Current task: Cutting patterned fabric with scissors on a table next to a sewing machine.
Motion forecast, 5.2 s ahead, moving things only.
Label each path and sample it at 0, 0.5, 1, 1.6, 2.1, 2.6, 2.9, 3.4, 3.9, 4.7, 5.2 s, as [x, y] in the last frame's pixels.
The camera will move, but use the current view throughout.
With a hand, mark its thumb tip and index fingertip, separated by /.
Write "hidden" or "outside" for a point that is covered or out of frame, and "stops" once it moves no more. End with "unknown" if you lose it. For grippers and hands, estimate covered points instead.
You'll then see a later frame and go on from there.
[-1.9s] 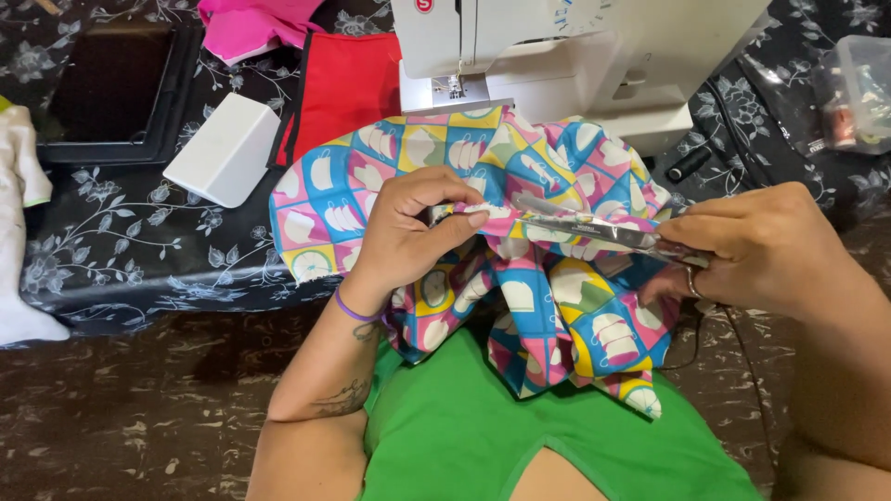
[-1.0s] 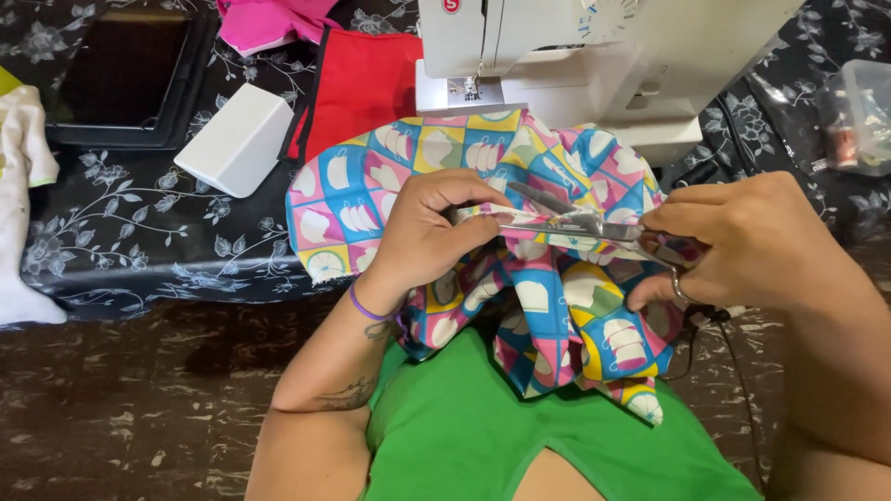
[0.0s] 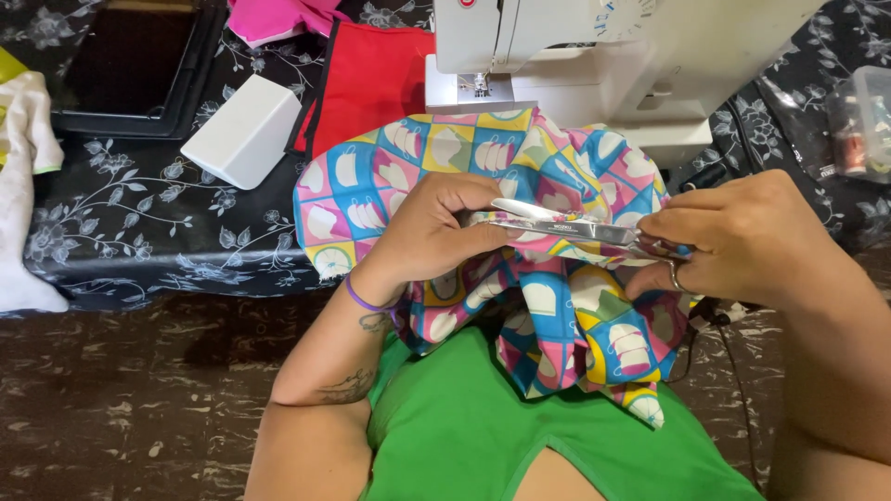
silver metal scissors: [601, 234] [630, 220] [622, 229] [594, 228] [592, 227] [578, 221] [584, 222] [588, 220] [629, 183] [678, 185] [623, 215]
left hand: [521, 232]/[530, 224] [479, 203]/[483, 192] [510, 234]/[486, 195] [514, 221]/[497, 190] [520, 212]/[483, 201] [510, 222]/[493, 201] [513, 218]/[489, 205] [520, 215]/[478, 208] [525, 213]/[499, 196] [445, 185]/[463, 173] [488, 209]/[485, 196]
right hand: [624, 291]/[652, 235] [647, 284]/[678, 229] [642, 312]/[663, 229] [618, 312]/[630, 225] [612, 309]/[630, 223] [597, 297]/[621, 218] [598, 289]/[631, 227] [609, 278]/[637, 227] [627, 290]/[644, 204] [682, 247]/[700, 224] [620, 275]/[692, 223]

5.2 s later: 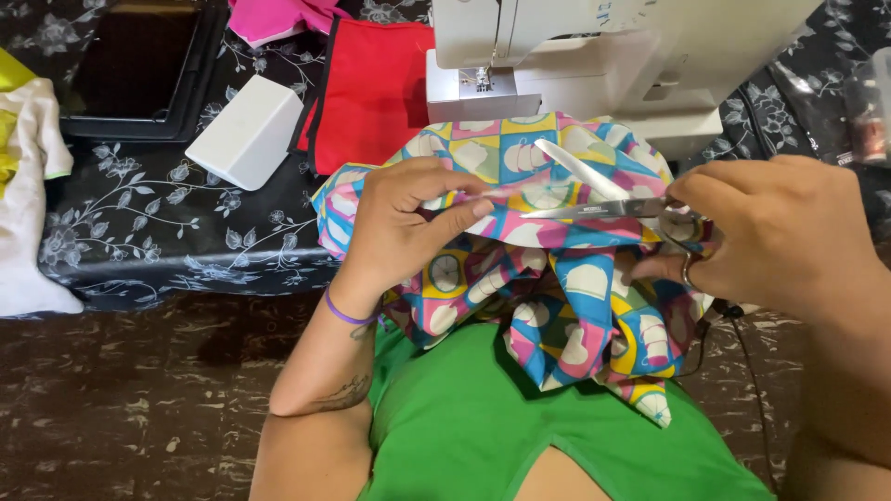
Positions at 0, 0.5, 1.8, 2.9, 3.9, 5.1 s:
silver metal scissors: [629, 207] [601, 204] [607, 217] [617, 225] [595, 223] [608, 198]
left hand: [489, 204]/[486, 191] [480, 200]/[480, 196] [485, 219]/[480, 210] [500, 224]/[490, 205] [507, 241]/[484, 170] [524, 229]/[503, 184]
right hand: [627, 269]/[701, 214] [623, 279]/[653, 188] [644, 284]/[666, 212] [653, 286]/[673, 218] [634, 284]/[651, 220] [608, 254]/[630, 230]

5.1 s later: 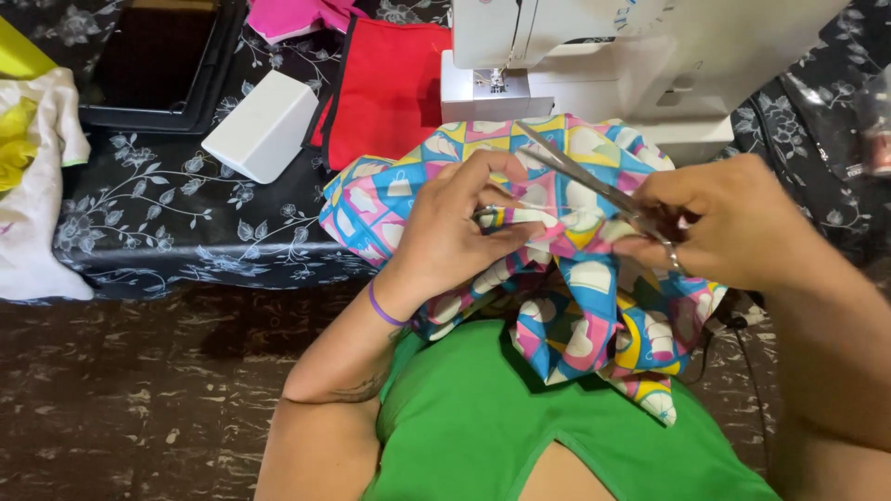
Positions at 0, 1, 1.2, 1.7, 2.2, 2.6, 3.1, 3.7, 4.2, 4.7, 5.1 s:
colorful teacup-patterned fabric: [540, 250] [542, 253] [540, 250] [539, 251] [564, 248] [562, 242] [551, 244] [539, 249] stops
silver metal scissors: [620, 200] [768, 192] [753, 197] [702, 252] [690, 249] [658, 215] [631, 226] [600, 220] [596, 230] [602, 234] [607, 232]
left hand: [536, 229]/[518, 184] [468, 301]/[484, 292] [376, 238]/[404, 225] [400, 139]/[396, 154] [510, 201]/[501, 137] [484, 169]/[481, 164] [464, 178]/[453, 187] [443, 192]/[438, 199] [438, 195]/[435, 201] [442, 200]/[436, 208] [464, 225]/[451, 215]
right hand: [618, 256]/[641, 233] [716, 263]/[733, 254] [708, 276]/[714, 254] [681, 302]/[693, 296] [693, 333]/[725, 272] [685, 298]/[729, 245] [669, 315]/[679, 228] [642, 307]/[652, 220] [640, 309]/[657, 244] [636, 307]/[671, 253] [634, 284]/[704, 250]

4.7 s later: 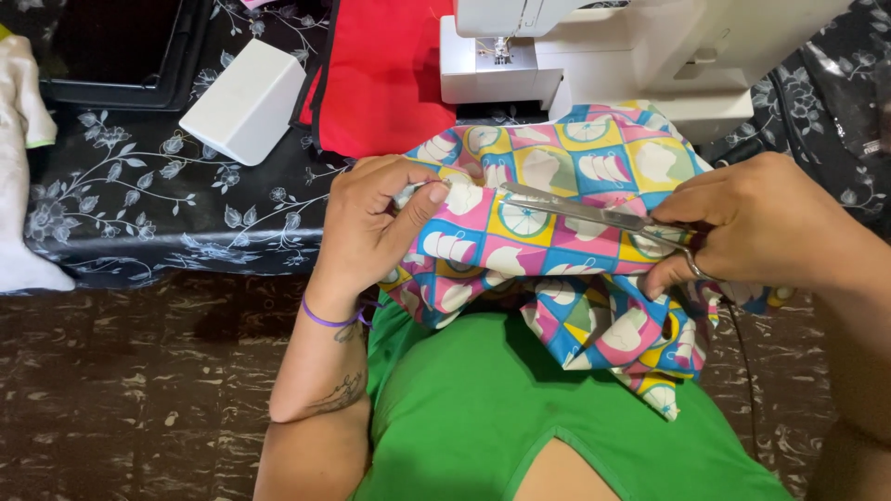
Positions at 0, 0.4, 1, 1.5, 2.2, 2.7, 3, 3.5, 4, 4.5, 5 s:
silver metal scissors: [613, 218] [619, 216] [604, 211] [564, 207] [570, 211] [573, 212] [577, 215] [597, 218] [584, 199] [626, 223] [616, 240]
left hand: [444, 187]/[437, 195] [469, 213]/[454, 202] [469, 206]/[461, 204] [460, 208]/[453, 206] [461, 211]/[452, 204] [466, 213]/[455, 206] [471, 213]/[459, 207] [472, 211]/[459, 202] [454, 208]/[442, 194] [400, 169]/[397, 180] [433, 204]/[420, 189]
right hand: [647, 296]/[686, 239] [646, 272]/[723, 236] [654, 297]/[651, 202] [619, 289]/[612, 205] [619, 281]/[636, 221] [616, 266]/[648, 223] [619, 278]/[635, 219] [649, 305]/[678, 234] [594, 245]/[601, 231] [611, 277]/[636, 271] [613, 314]/[651, 251]

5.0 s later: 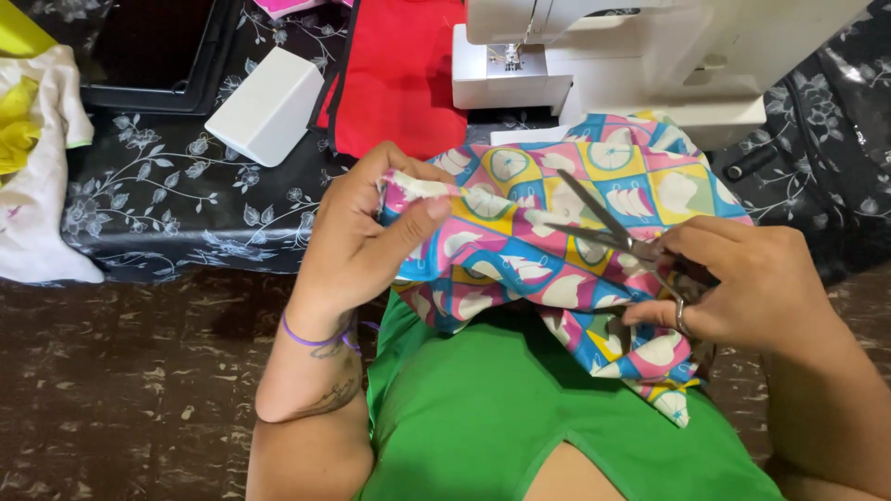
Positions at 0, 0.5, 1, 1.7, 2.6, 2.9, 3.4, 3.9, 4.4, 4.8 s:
silver metal scissors: [629, 245] [603, 238] [571, 236] [576, 251] [581, 257] [574, 254] [597, 268] [582, 264] [545, 250] [539, 243]
left hand: [446, 203]/[435, 190] [482, 222]/[419, 202] [478, 221]/[425, 204] [471, 196]/[463, 196] [467, 199]/[457, 200] [473, 202]/[463, 205] [457, 195]/[452, 200] [456, 193]/[460, 214] [463, 211]/[482, 214] [470, 213]/[485, 220]
right hand: [625, 320]/[665, 257] [608, 313]/[648, 243] [574, 317]/[611, 256] [576, 336]/[605, 280] [581, 343]/[619, 285] [577, 343]/[618, 280] [616, 361]/[623, 295] [605, 356]/[610, 293] [542, 330]/[580, 279] [533, 317]/[575, 278]

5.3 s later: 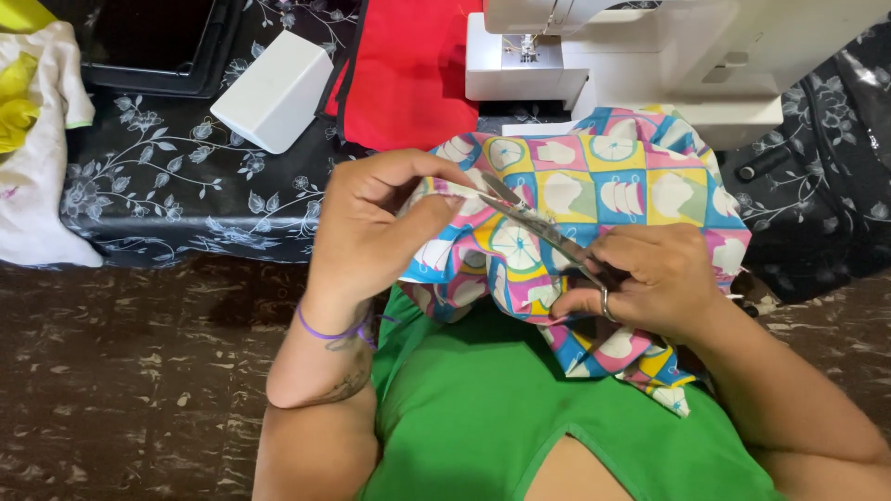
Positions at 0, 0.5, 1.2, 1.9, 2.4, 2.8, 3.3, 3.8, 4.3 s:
colorful teacup-patterned fabric: [567, 231] [566, 229] [569, 235] [561, 241] [590, 242] [592, 241] [585, 242] stops
silver metal scissors: [557, 239] [570, 244] [577, 249] [654, 157] [649, 215] [634, 270] [632, 287] [621, 275] [621, 272]
left hand: [460, 198]/[475, 181] [457, 195]/[461, 191] [480, 204]/[480, 198] [485, 189]/[489, 166] [518, 177]/[541, 170] [532, 209]/[523, 157] [534, 222]/[519, 169] [543, 234]/[533, 192] [537, 239]/[537, 198]
right hand: [555, 302]/[597, 275] [555, 309]/[622, 276] [573, 330]/[632, 283] [581, 247]/[604, 228] [586, 281]/[608, 264] [621, 361]/[640, 330] [639, 368]/[632, 335] [615, 358]/[621, 322] [612, 358]/[628, 320]

